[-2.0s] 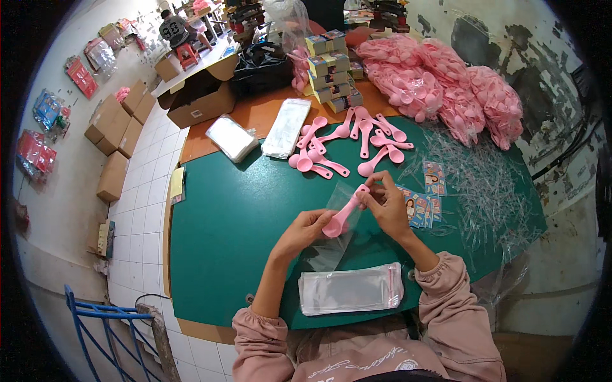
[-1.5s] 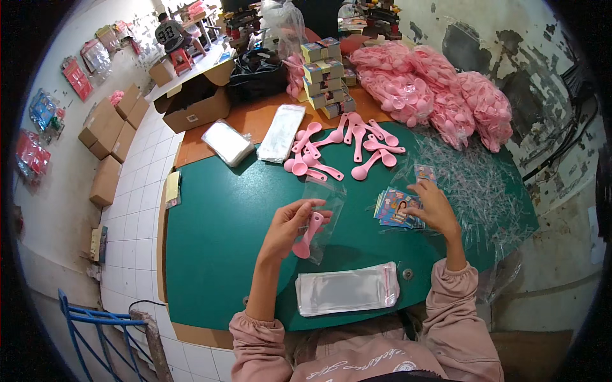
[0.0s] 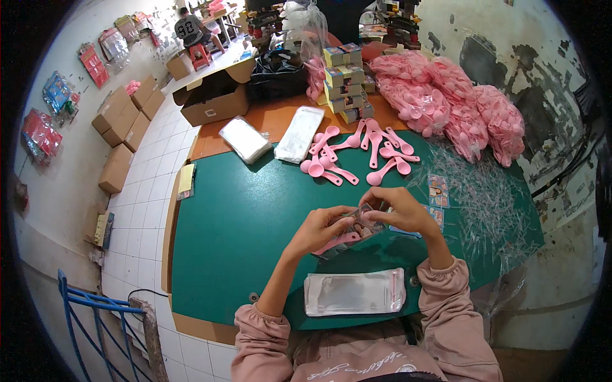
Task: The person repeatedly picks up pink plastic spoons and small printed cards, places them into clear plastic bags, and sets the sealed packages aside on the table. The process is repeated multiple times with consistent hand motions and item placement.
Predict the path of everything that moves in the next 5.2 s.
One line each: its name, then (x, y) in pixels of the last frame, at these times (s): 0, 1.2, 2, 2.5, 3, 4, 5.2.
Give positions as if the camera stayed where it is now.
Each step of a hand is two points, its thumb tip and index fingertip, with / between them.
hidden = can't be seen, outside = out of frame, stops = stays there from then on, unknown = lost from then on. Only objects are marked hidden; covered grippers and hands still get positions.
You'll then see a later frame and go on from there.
pink plastic spoon: (337, 242) hidden hidden (352, 212) hidden hidden (359, 221)
clear plastic bag: (346, 234) (357, 201) (355, 204) (345, 197) (349, 205) (349, 204) (349, 209)
printed card with yellow back: (361, 225) (362, 194) (358, 198) (348, 190) (349, 198) (349, 197) (349, 203)
left hand: (352, 221)/(356, 213) (338, 217)/(331, 197) (338, 226)/(337, 203) (334, 224)/(325, 203) (332, 232)/(324, 211) (334, 227)/(324, 205) (335, 232)/(335, 224)
right hand: (370, 220)/(360, 205) (350, 233)/(349, 216) (353, 244)/(349, 238) (362, 245)/(353, 244) (344, 246)/(345, 235) (343, 244)/(344, 238) (366, 228)/(368, 219)

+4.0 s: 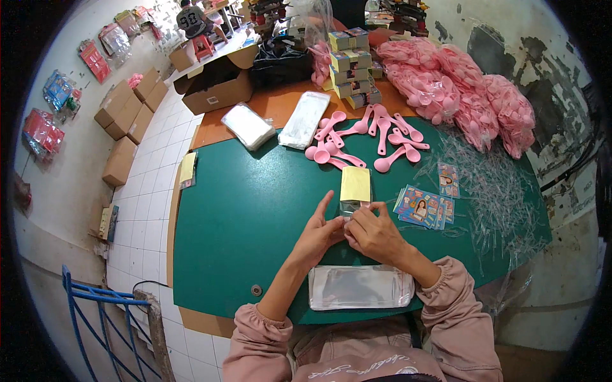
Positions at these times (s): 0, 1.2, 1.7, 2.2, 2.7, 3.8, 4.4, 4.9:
pink plastic spoon: hidden (367, 211) (363, 214) (363, 216) (219, 176) stops
clear plastic bag: (356, 192) (356, 198) (351, 199) (351, 198) (208, 173) stops
printed card with yellow back: (356, 184) (355, 192) (350, 193) (350, 193) (205, 170) stops
pink plastic spoon: (390, 159) (390, 159) (390, 159) (390, 159) (393, 157) (377, 200) (379, 189) (370, 203)
left hand: (340, 216)/(330, 194) (341, 222)/(341, 213) (344, 220)/(336, 222) (342, 216)/(338, 209) (300, 224)/(297, 208) (343, 207)/(345, 200) (343, 210)/(342, 209) (350, 215)/(351, 204)
right hand: (349, 234)/(351, 228) (374, 218)/(376, 208) (367, 211)/(370, 211) (368, 213)/(363, 200) (399, 162)/(392, 153) (390, 200)/(381, 192) (394, 184)/(397, 171) (383, 197)/(381, 181)

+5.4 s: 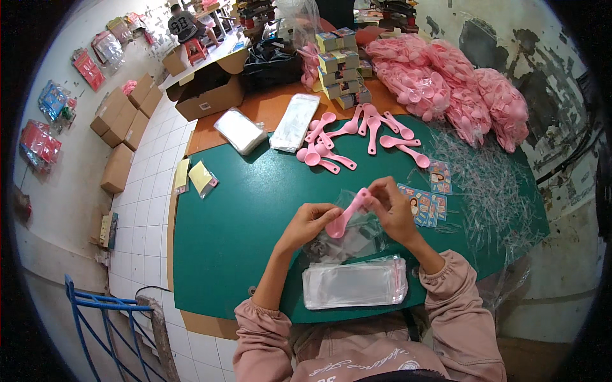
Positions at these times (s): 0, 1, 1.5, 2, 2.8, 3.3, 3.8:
pink plastic spoon: (347, 214) (330, 232) (329, 228) (328, 229) (348, 226) (350, 224) hidden
clear plastic bag: (337, 227) (340, 226) (340, 222) (340, 222) (351, 216) (355, 215) (335, 197)
printed card with yellow back: (414, 205) (382, 184) (376, 197) (375, 199) (355, 211) (347, 211) (333, 191)
left hand: (337, 212)/(342, 216) (342, 202)/(351, 204) (343, 199)/(348, 202) (344, 202)/(347, 203) (331, 221)/(332, 203) (327, 218)/(330, 203) (330, 219)/(319, 202)
right hand: (366, 200)/(368, 189) (393, 177)/(384, 164) (382, 190)/(372, 180) (383, 191)/(371, 181) (374, 208)/(374, 203) (364, 210)/(368, 208) (353, 232)/(342, 210)

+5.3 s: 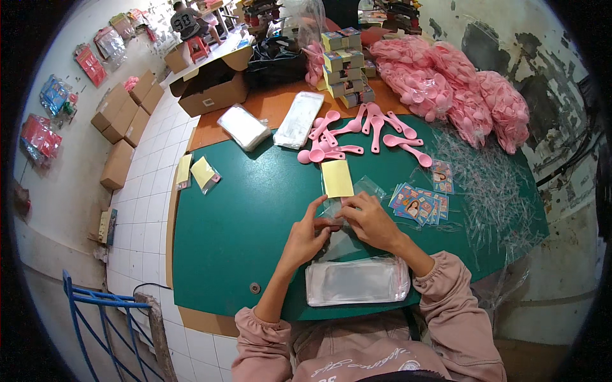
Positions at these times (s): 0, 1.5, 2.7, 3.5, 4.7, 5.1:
left hand: (328, 229)/(324, 198) (328, 225)/(317, 198) (333, 230)/(301, 190) (331, 224)/(321, 199) (329, 223)/(322, 222) (327, 217)/(321, 216)
right hand: (348, 222)/(340, 216) (337, 235)/(336, 226) (340, 240)/(336, 229) (423, 186)/(421, 177) (348, 208)/(352, 209) (349, 207)/(354, 206)

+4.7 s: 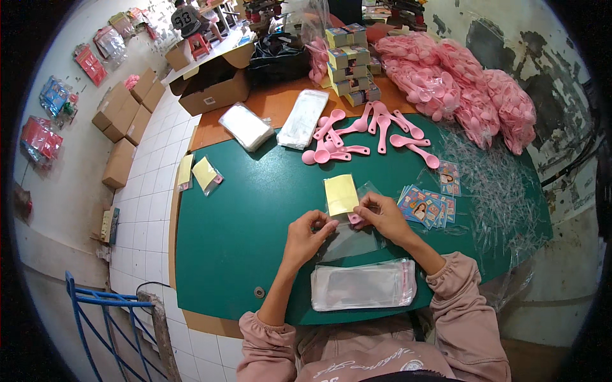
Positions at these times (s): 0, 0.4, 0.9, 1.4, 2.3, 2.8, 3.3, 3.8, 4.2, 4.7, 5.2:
pink plastic spoon: (353, 217) (353, 219) (308, 207) hidden hidden hidden hidden hidden hidden hidden hidden
clear plastic bag: (342, 201) (343, 201) (298, 192) (228, 179) stops
printed card with yellow back: (341, 194) (342, 194) (296, 186) (230, 177) stops
pink plastic spoon: (424, 155) (424, 155) (424, 155) (409, 160) (362, 190) (354, 202) (348, 225) (330, 220) (348, 231) (353, 235) (348, 235)
clear plastic bag: (365, 202) (365, 202) (365, 202) (347, 213) (329, 227) (343, 216) (341, 223) (325, 222) (355, 227) (362, 231) (358, 227)
printed card with yellow back: (421, 207) (421, 207) (421, 207) (421, 207) (421, 207) (421, 207) (421, 207) (428, 200) (399, 188) (388, 215) (364, 208)
left hand: (334, 225)/(327, 224) (333, 219)/(326, 218) (293, 215)/(285, 196) (362, 201)/(357, 185) (346, 205)/(341, 195) (341, 199)/(351, 204) (337, 190)/(350, 191) (315, 183)/(329, 181) (356, 197)/(364, 199) (364, 207)/(365, 208) (359, 205)/(354, 186)
right hand: (355, 211)/(359, 211) (356, 209)/(360, 207) (396, 156)/(401, 152) (405, 149)/(402, 140) (374, 174)/(375, 162) (364, 194)/(369, 177) (377, 208)/(373, 191) (433, 189)/(436, 180) (397, 178)/(392, 170) (383, 205)/(375, 195) (372, 210)/(371, 199)

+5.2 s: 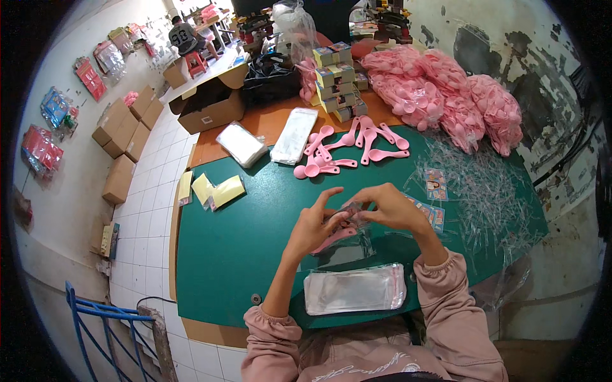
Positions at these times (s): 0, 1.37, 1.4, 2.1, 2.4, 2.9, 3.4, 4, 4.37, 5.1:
clear plastic bag: (341, 230) (336, 208) (334, 208) (336, 206) (335, 207) (335, 208) (336, 207) (335, 208) (336, 207) (334, 204)
printed card with yellow back: (350, 216) (334, 199) (333, 200) (333, 200) (331, 201) (331, 202) (331, 200) (330, 201) (332, 200) (332, 193)
left hand: (346, 214)/(342, 197) (329, 230)/(322, 214) (330, 232)/(318, 214) (329, 234)/(312, 211) (327, 234)/(307, 208) (324, 231)/(305, 204) (328, 231)/(322, 211) (330, 237)/(315, 209) (331, 236)/(317, 209) (330, 232)/(331, 217)
right hand: (359, 218)/(358, 208) (347, 238)/(338, 219) (347, 241)/(339, 224) (338, 245)/(338, 237) (337, 249)/(335, 237) (333, 246)/(331, 239) (340, 244)/(340, 237) (338, 254)/(337, 245) (341, 253)/(339, 243) (348, 232)/(346, 216)

